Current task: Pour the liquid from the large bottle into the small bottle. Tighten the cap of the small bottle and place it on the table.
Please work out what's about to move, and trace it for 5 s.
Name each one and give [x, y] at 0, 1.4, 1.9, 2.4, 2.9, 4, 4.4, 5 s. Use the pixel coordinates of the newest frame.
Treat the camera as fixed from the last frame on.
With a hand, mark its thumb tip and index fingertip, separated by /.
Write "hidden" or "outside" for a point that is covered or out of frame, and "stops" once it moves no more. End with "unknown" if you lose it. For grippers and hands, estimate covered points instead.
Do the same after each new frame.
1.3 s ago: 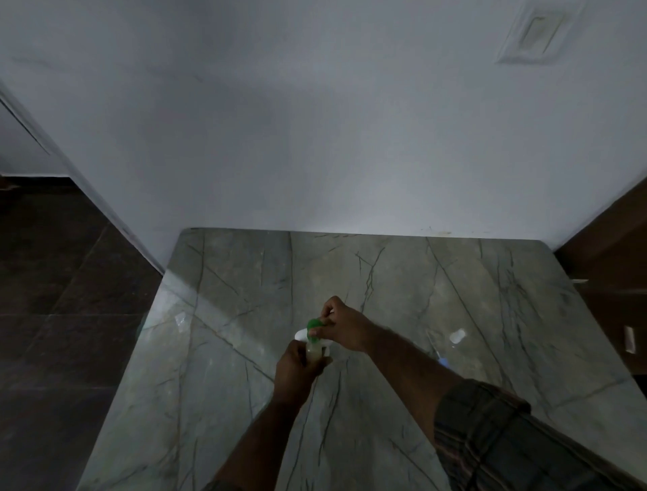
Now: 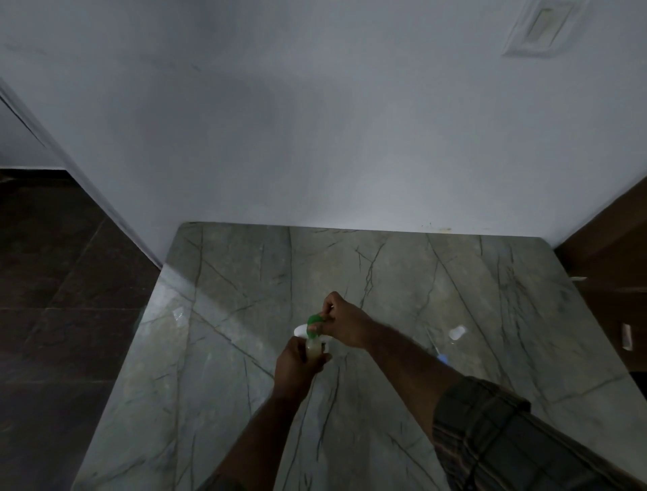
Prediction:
small bottle of yellowish liquid: [313, 350] [320, 360] [317, 367] [324, 382] [365, 383] [425, 350] [463, 337] [442, 341]
blue spray cap with tube: [443, 359] [443, 359] [442, 364] [425, 384] [414, 324] [417, 280] [437, 251] [433, 267]
left hand: [328, 355]/[315, 344] [328, 367]/[319, 362] [325, 376]/[316, 368] [335, 387]/[324, 368] [377, 370]/[362, 340] [428, 344]/[404, 300] [450, 325]/[427, 281] [439, 324]/[422, 291]
right hand: [308, 328]/[326, 314] [447, 378]/[465, 369] [438, 365]/[441, 366] [413, 388]/[411, 377] [405, 336]/[389, 329] [378, 307]/[381, 271] [404, 269]/[427, 261] [417, 301]/[392, 243]

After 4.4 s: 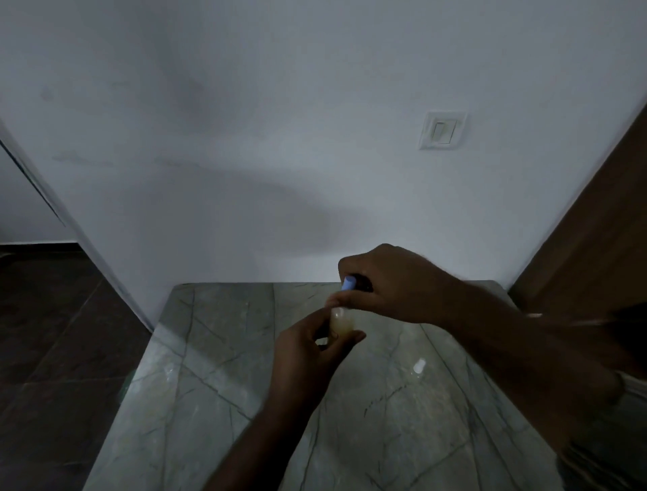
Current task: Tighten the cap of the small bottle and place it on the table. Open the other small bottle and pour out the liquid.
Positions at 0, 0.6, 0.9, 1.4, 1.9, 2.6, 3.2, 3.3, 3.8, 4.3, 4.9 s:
small bottle of yellowish liquid: [342, 324] [336, 326] [339, 328] [336, 331] [341, 329] [356, 357] [354, 377] stops
blue spray cap with tube: [349, 284] [342, 295] [347, 301] [339, 302] [345, 307] [358, 345] [357, 366] stops
small clear plastic bottle: [413, 376] [413, 376] [413, 376] [413, 376] [413, 376] [413, 376] [413, 376] [413, 376] [413, 376] [414, 374] [383, 367]
white spray cap with tube: [420, 365] [420, 365] [420, 365] [420, 365] [420, 365] [420, 365] [420, 365] [420, 365] [420, 365] [420, 364] [392, 346]
left hand: [363, 334]/[351, 307] [358, 334]/[350, 314] [361, 336]/[352, 316] [357, 339]/[351, 326] [354, 331]/[335, 308] [310, 403]/[311, 400] [300, 435]/[299, 430] [301, 430]/[299, 425] [316, 430]/[314, 422] [314, 439]/[310, 431] [371, 418]/[343, 366]
right hand: [327, 296]/[346, 292] [334, 315]/[319, 280] [331, 319]/[323, 280] [334, 308]/[331, 300] [333, 330]/[337, 294] [352, 362]/[356, 350] [354, 374]/[357, 364] [356, 382]/[365, 357] [407, 376]/[433, 359] [407, 374]/[415, 368] [370, 380]/[381, 359]

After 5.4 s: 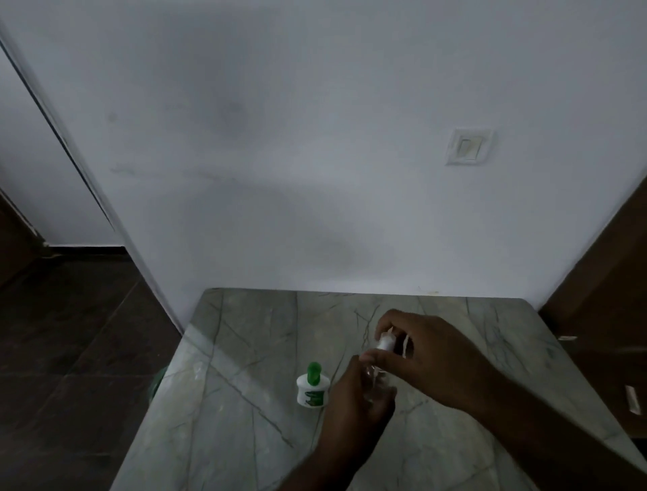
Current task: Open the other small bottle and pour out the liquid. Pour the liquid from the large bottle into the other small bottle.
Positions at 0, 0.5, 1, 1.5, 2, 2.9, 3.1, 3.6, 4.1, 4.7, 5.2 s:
small clear plastic bottle: [375, 381] [376, 378] [375, 371] [376, 372] [362, 369] [348, 390] [343, 401] [330, 409] [330, 414] [308, 402] [308, 400]
white spray cap with tube: [386, 342] [386, 344] [387, 325] [389, 330] [478, 280] [423, 383] [419, 391] [418, 402] [415, 398] stops
left hand: [395, 386]/[390, 360] [399, 378]/[392, 364] [393, 373]/[388, 350] [394, 374]/[389, 356] [383, 375]/[376, 372] [372, 396]/[369, 372] [366, 405]/[359, 384] [350, 402]/[338, 374] [352, 410]/[334, 395] [323, 398]/[314, 402] [319, 397]/[311, 400]
right hand: [362, 357]/[378, 345] [372, 353]/[358, 321] [361, 340]/[369, 319] [364, 339]/[374, 327] [482, 281]/[483, 285] [415, 391]/[423, 388] [415, 394]/[419, 393] [417, 402]/[418, 401] [422, 407]/[441, 414] [306, 369]/[304, 359] [304, 373]/[306, 368]

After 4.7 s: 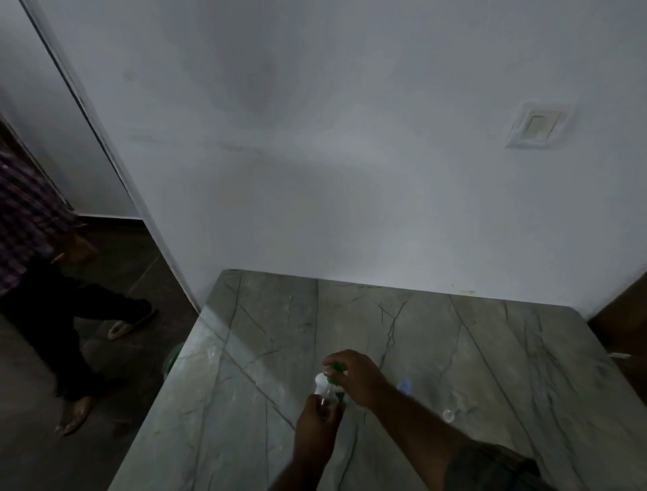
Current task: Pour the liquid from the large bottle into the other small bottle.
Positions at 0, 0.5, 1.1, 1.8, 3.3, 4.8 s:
left hand: [344, 404]/[334, 408] [340, 402]/[331, 405] [343, 394]/[336, 399] [343, 396]/[335, 397] [346, 398]/[335, 394] [346, 394]/[335, 389]

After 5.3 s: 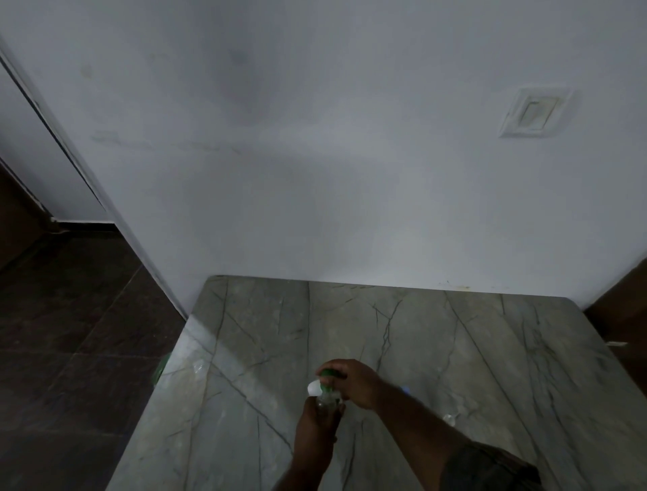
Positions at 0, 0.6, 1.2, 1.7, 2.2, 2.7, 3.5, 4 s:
left hand: [341, 405]/[330, 400] [337, 404]/[332, 400] [337, 399]/[332, 398] [339, 403]/[331, 396] [334, 398]/[331, 395] [334, 395]/[332, 393] [328, 395]/[334, 396] [335, 397]/[332, 395]

